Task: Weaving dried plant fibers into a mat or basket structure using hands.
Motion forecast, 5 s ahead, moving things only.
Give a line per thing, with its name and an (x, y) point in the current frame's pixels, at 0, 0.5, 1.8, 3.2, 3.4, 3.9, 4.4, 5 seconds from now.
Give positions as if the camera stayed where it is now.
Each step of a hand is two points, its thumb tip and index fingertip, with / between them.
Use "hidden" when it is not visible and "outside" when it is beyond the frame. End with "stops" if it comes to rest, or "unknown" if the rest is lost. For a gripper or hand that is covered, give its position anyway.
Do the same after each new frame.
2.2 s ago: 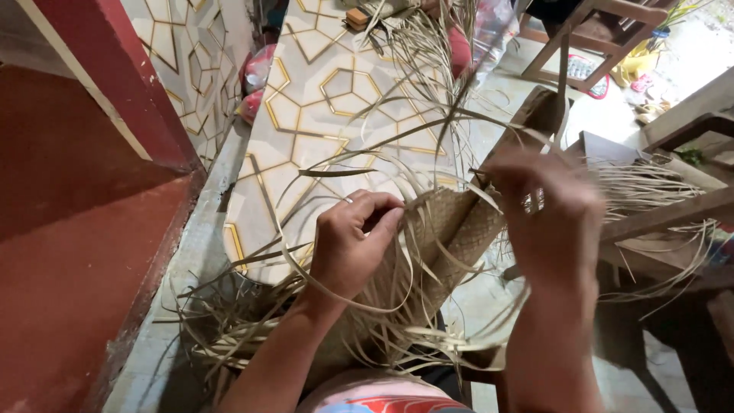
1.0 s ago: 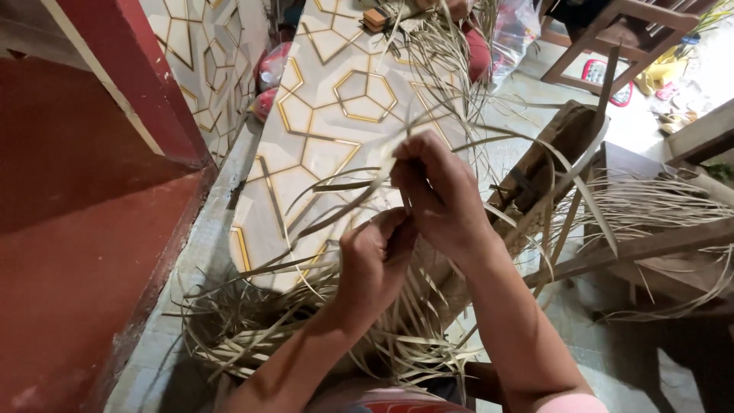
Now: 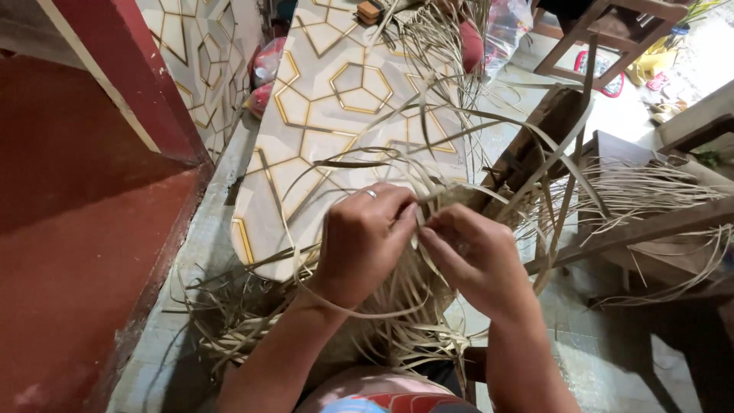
woven fiber mat on wooden clamp: (407, 281) (421, 265) (416, 264) (421, 250) (418, 255) (415, 286) (431, 257) (421, 257)
left hand: (413, 206)/(416, 202) (423, 205)/(422, 193) (422, 199)/(417, 203) (433, 187)/(432, 194) (419, 183)/(417, 190) (435, 193)/(433, 193) (430, 189)/(420, 196) (438, 183)/(417, 196)
right hand: (418, 239)/(420, 233) (440, 177)/(429, 190) (470, 247)/(464, 212) (419, 124)/(417, 136) (444, 180)/(447, 195) (428, 220)/(436, 229) (453, 151)/(462, 145) (433, 162)/(446, 156)

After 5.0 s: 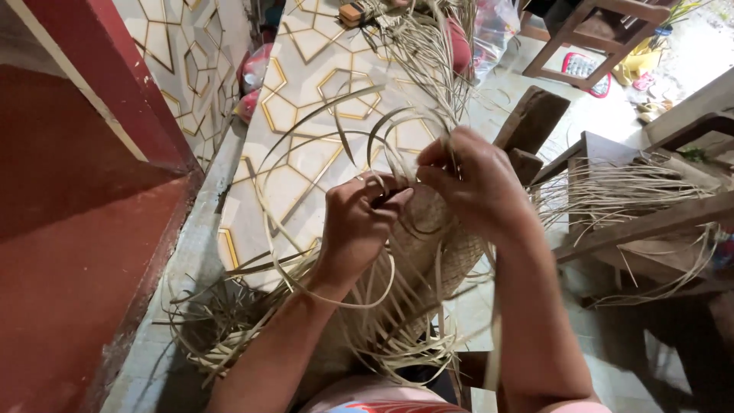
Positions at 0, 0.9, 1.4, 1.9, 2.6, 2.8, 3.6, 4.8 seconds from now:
woven fiber mat on wooden clamp: (407, 270) (409, 254) (416, 274) (411, 257) (420, 245) (410, 259) (396, 281) (404, 341)
left hand: (422, 194)/(402, 208) (412, 186)/(409, 205) (438, 192)/(436, 201) (415, 196)/(407, 213) (434, 186)/(417, 198) (431, 179)/(416, 188) (419, 173)/(427, 180) (593, 53)/(570, 46)
right hand: (418, 172)/(431, 165) (440, 123)/(432, 117) (423, 170)/(433, 175) (411, 119)/(422, 113) (431, 101)/(439, 86) (524, 199)/(578, 81) (535, 191)/(546, 173) (591, 202)/(556, 132)

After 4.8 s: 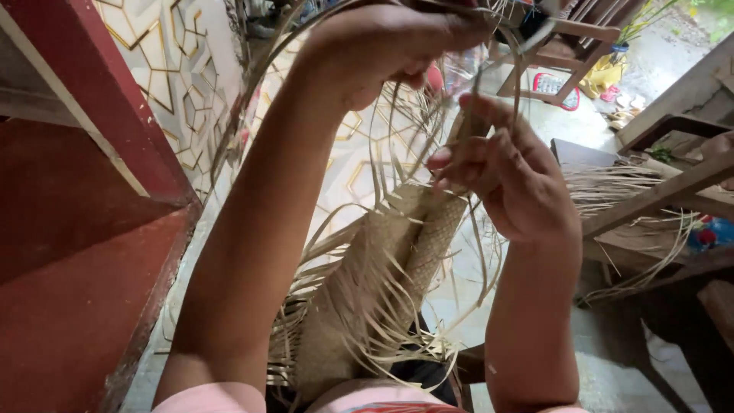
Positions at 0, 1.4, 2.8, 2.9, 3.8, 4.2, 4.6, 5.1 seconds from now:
woven fiber mat on wooden clamp: (378, 275) (397, 250) (380, 242) (379, 243) (390, 249) (413, 238) (401, 242) (406, 237)
left hand: (479, 47)/(471, 45) (388, 168)/(357, 197) (381, 171)/(382, 165) (381, 175)/(385, 174) (387, 175)/(349, 172) (445, 162)/(465, 154) (409, 175)/(405, 181) (417, 164)/(407, 167)
right hand: (495, 146)/(470, 104) (434, 250)/(445, 213) (385, 156)/(384, 150) (379, 151)/(383, 149) (513, 255)/(546, 238) (432, 226)/(440, 205) (426, 214)/(422, 198) (456, 201)/(452, 193)

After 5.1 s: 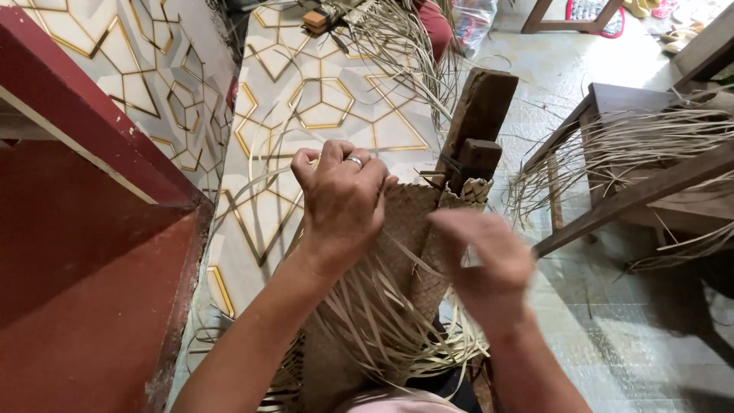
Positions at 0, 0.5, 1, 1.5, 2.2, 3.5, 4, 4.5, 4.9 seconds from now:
woven fiber mat on wooden clamp: (384, 275) (376, 270) (376, 272) (362, 274) (364, 280) (372, 280) stops
left hand: (390, 179)/(378, 184) (337, 201)/(329, 196) (312, 285)/(313, 271) (297, 282)/(306, 267) (308, 272)/(313, 278) (312, 281)/(315, 273) (306, 282)/(310, 270) (300, 290)/(302, 285) (310, 273)/(296, 244)
right hand: (442, 227)/(435, 219) (465, 178)/(470, 174) (415, 179)/(423, 182) (409, 183)/(424, 186) (416, 188)/(420, 191) (395, 197)/(401, 192) (393, 193)/(405, 187) (412, 186)/(424, 188) (426, 183)/(417, 168)

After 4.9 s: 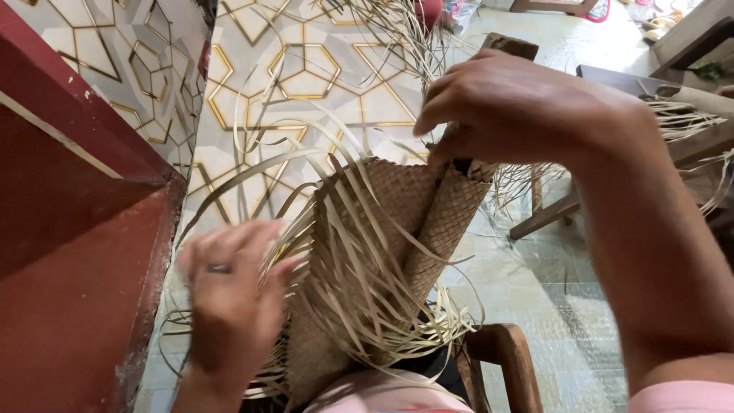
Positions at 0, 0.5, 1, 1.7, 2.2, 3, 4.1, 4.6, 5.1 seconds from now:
woven fiber mat on wooden clamp: (367, 258) (384, 267) (368, 257) (350, 271) (356, 273) (357, 290) (342, 282) (339, 285) (333, 300)
long dried fiber strip: hidden hidden hidden (468, 129) (215, 172) (201, 219) (195, 225) (102, 254) (187, 260)
left hand: (299, 256)/(284, 224) (399, 177)/(412, 171) (323, 175)/(302, 175) (392, 79)/(360, 123) (407, 122)/(407, 115) (352, 161)/(361, 165) (334, 192)/(339, 197) (279, 209)/(267, 214) (367, 178)/(354, 185)
right hand: (430, 160)/(419, 142) (447, 179)/(441, 181) (417, 161)/(412, 146) (378, 170)/(378, 158) (376, 163)/(376, 167) (376, 183)/(383, 167) (383, 166)/(386, 165) (366, 170)/(362, 165) (367, 159)/(352, 154)

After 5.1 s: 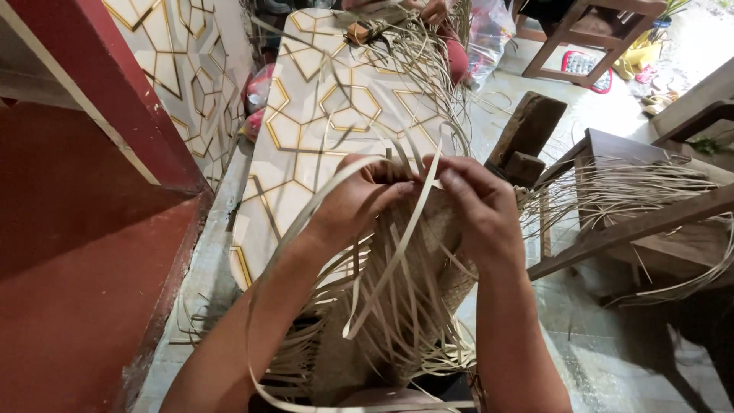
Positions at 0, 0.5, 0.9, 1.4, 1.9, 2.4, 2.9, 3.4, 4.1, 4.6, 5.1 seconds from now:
woven fiber mat on wooden clamp: (396, 287) (392, 291) (384, 292) (422, 249) (399, 283) (392, 285) (387, 284) (388, 283) (386, 285) (391, 288) (385, 295)
long dried fiber strip: (281, 241) (276, 236) (273, 267) (290, 240) (287, 250) (281, 264) (275, 259) (301, 265) (288, 264) (317, 290) (309, 281)
left hand: (434, 189)/(421, 195) (414, 191)/(404, 198) (385, 182)/(382, 191) (384, 169)/(389, 179) (431, 193)/(414, 200) (376, 204)/(372, 209) (398, 206)/(393, 205) (418, 194)/(408, 204) (418, 204)/(405, 213) (389, 212)/(377, 209) (419, 202)/(406, 203)
right hand: (437, 174)/(424, 170) (381, 147)/(374, 131) (351, 163)/(340, 143) (344, 281)/(329, 297) (429, 211)/(435, 212) (422, 195)/(420, 189) (418, 189)/(420, 191) (430, 219)/(420, 235) (440, 220)/(440, 236) (424, 190)/(419, 190) (430, 203)/(433, 219)

